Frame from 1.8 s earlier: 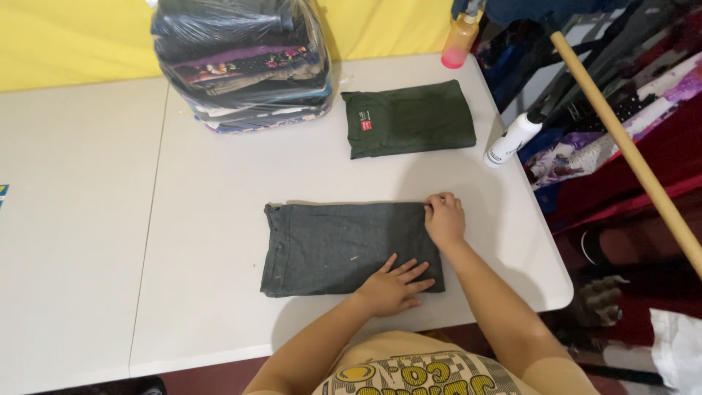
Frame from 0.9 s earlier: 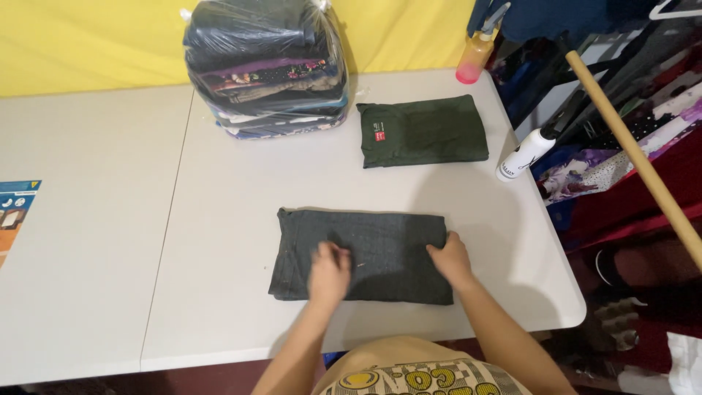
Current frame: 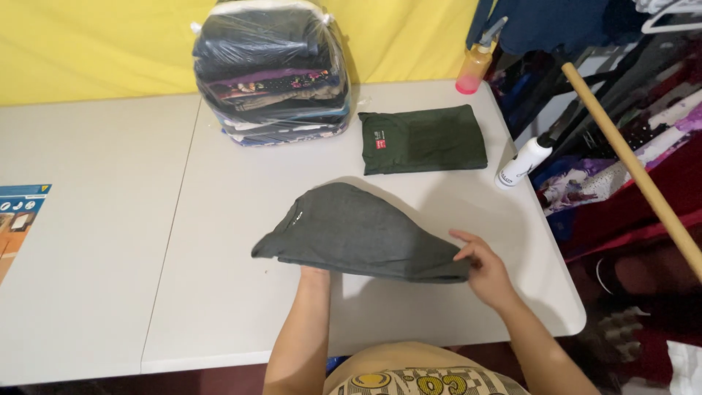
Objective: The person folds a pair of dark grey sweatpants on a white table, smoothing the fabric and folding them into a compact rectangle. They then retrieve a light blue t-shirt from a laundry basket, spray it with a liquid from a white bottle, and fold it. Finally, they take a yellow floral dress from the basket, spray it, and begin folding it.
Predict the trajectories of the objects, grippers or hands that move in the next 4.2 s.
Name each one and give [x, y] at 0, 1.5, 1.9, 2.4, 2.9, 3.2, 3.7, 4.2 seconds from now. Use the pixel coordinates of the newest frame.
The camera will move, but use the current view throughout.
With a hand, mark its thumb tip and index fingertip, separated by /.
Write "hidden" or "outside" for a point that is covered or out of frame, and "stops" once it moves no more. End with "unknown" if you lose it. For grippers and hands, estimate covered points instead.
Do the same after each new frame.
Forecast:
dark grey folded garment: [360, 234] [396, 224] [398, 218] stops
dark green folded shirt: [423, 140] [423, 140] [423, 140] [408, 144] [412, 137] [410, 145] [398, 212] [403, 214]
left hand: [294, 219]/[318, 219] [313, 226]/[319, 201] [355, 155]/[343, 141] [372, 158]/[355, 137] [366, 144]/[363, 122] [352, 160]/[356, 130] [348, 235]/[353, 210] [354, 235]/[352, 199]
right hand: [462, 266]/[455, 261] [477, 215]/[465, 206] [465, 151]/[481, 135] [455, 150]/[476, 134] [458, 139]/[461, 113] [463, 162]/[463, 133] [454, 235]/[454, 208] [463, 226]/[467, 202]

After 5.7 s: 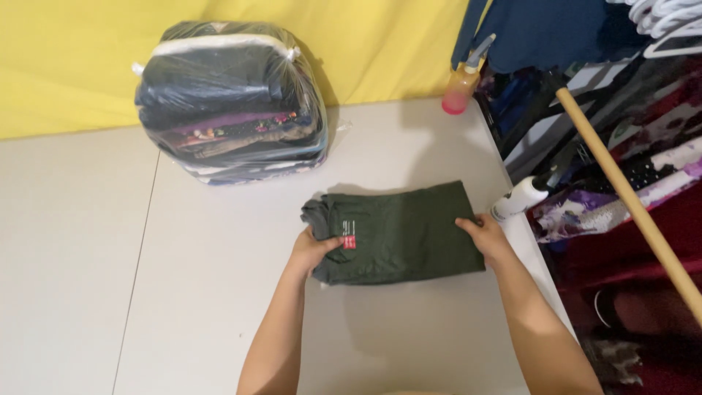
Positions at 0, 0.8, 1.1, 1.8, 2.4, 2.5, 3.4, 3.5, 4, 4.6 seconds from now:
dark grey folded garment: [317, 214] [336, 163] [337, 162] [351, 188] stops
dark green folded shirt: [401, 234] [406, 169] [408, 164] [440, 193] stops
left hand: [350, 242]/[333, 229] [353, 190]/[321, 168] [346, 195]/[341, 178] [338, 240]/[328, 221] [424, 320]/[414, 284] [436, 330]/[427, 291] outside outside outside outside
right hand: [452, 220]/[466, 222] [463, 172]/[475, 166] [468, 165]/[481, 162] [448, 235]/[472, 219] [462, 331]/[481, 303] [471, 343]/[494, 317] outside outside outside outside

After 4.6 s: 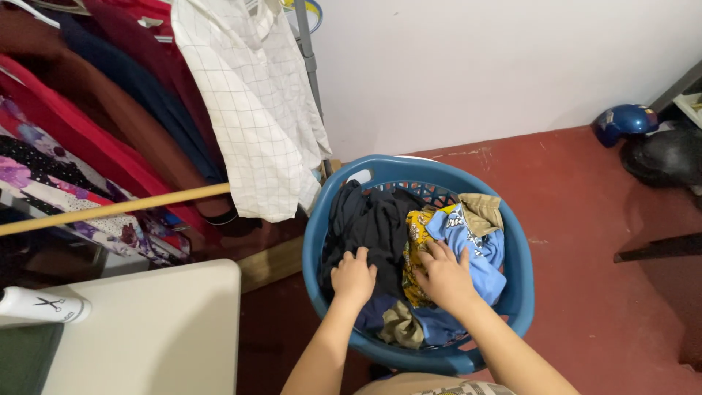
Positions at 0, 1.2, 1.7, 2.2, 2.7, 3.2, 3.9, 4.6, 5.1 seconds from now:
light blue t-shirt: [474, 247] [312, 279] [233, 327] outside outside outside outside outside outside
left hand: [375, 268]/[365, 252] [268, 283]/[287, 274] outside outside outside outside outside outside outside
right hand: [416, 273]/[419, 254] [336, 303]/[335, 250] [278, 272]/[278, 268] [157, 342]/[132, 317] outside [68, 390]/[36, 392] outside outside [95, 391]/outside

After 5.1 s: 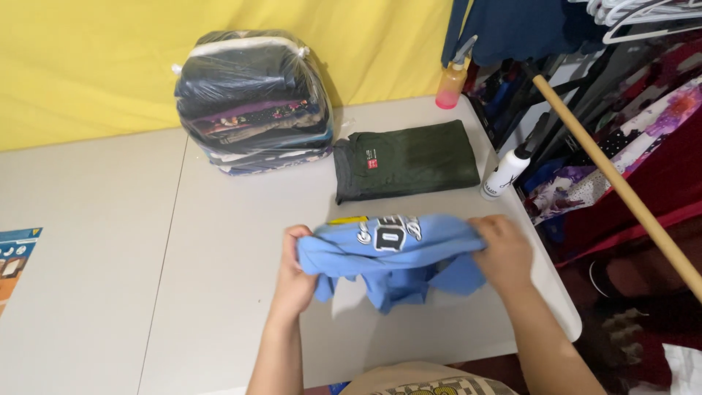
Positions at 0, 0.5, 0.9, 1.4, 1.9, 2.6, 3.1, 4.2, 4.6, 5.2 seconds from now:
light blue t-shirt: [393, 252] [382, 176] [394, 204] [395, 247] [390, 249] [390, 249] [400, 239] [376, 253] [372, 245] [342, 250]
white spray bottle: [507, 172] [507, 172] [507, 172] [507, 172] [507, 172] [499, 203] [409, 284] [425, 287] [422, 295] [480, 276]
left hand: [325, 257]/[312, 237] [222, 170]/[204, 145] [267, 233]/[263, 219] [333, 341]/[308, 315] [332, 317]/[314, 337] [307, 302]/[291, 275] [311, 282]/[289, 273] [354, 300]/[344, 270] [343, 284]/[335, 269] [298, 278]/[288, 272]
right hand: [479, 241]/[471, 223] [551, 153]/[544, 132] [533, 203]/[528, 198] [487, 254]/[496, 239] [505, 157]/[562, 141] [511, 180]/[525, 159] [367, 282]/[370, 265] [379, 257]/[398, 248] [380, 290]/[399, 276] [441, 242]/[464, 244]

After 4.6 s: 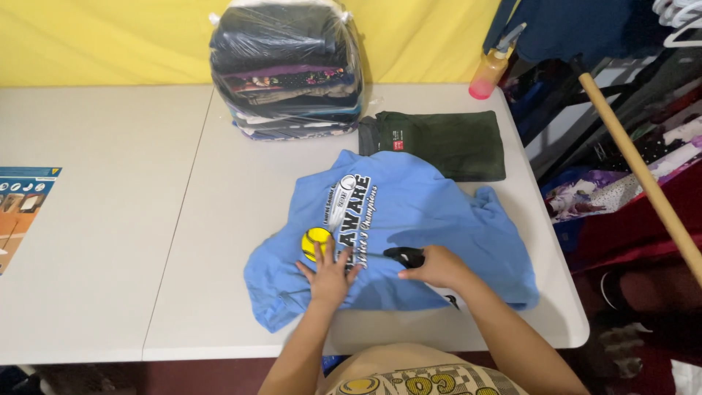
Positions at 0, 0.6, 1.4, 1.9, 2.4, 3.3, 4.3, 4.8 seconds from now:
light blue t-shirt: [389, 230] [358, 233] [358, 230] [366, 236] [376, 229] [419, 268] [425, 278] [421, 271]
white spray bottle: [439, 285] [501, 272] [494, 312] [451, 291] [548, 279] [628, 284] [442, 285] [437, 309]
left hand: [358, 267]/[350, 251] [311, 256]/[301, 250] [380, 283]/[373, 274] [404, 286]/[390, 258] [333, 301]/[306, 260] [270, 250]/[241, 212] [352, 259]/[352, 239] [308, 259]/[286, 248]
right hand: [398, 276]/[416, 264] [464, 234]/[485, 239] [462, 310]/[462, 281] [443, 310]/[455, 286] [526, 248]/[557, 233] [625, 228]/[670, 228] [404, 289]/[415, 277] [372, 320]/[377, 304]

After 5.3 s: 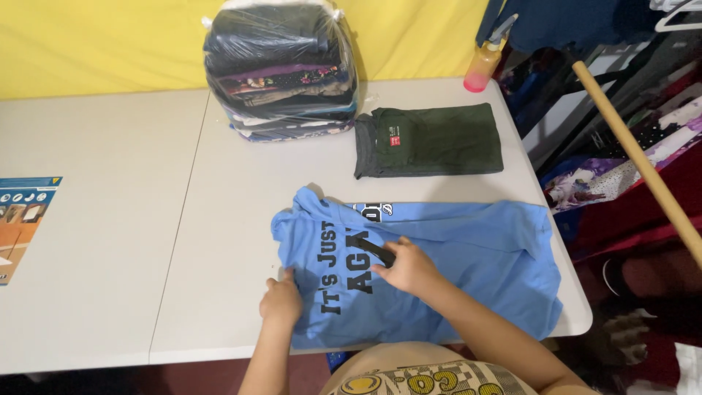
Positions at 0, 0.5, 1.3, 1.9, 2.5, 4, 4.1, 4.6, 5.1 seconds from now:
light blue t-shirt: [422, 269] [419, 268] [414, 265] [408, 258] [408, 252] [410, 257] [410, 257] [410, 257] [411, 268]
white spray bottle: [386, 257] [452, 299] [539, 239] [479, 277] [477, 310] [578, 262] [567, 247] [529, 267] [550, 296]
left hand: [289, 289]/[289, 271] [351, 237]/[354, 211] [349, 200]/[336, 176] [354, 283]/[336, 254] [336, 269]/[320, 248] [331, 273]/[309, 252] [331, 274]/[308, 259] [330, 266]/[313, 254] [325, 277]/[314, 279]
right hand: [376, 269]/[383, 253] [416, 283]/[423, 268] [522, 206]/[535, 183] [448, 247]/[451, 233] [457, 310]/[450, 295] [560, 231]/[567, 223] [553, 212]/[564, 204] [498, 249]/[502, 249] [522, 295]/[526, 288]

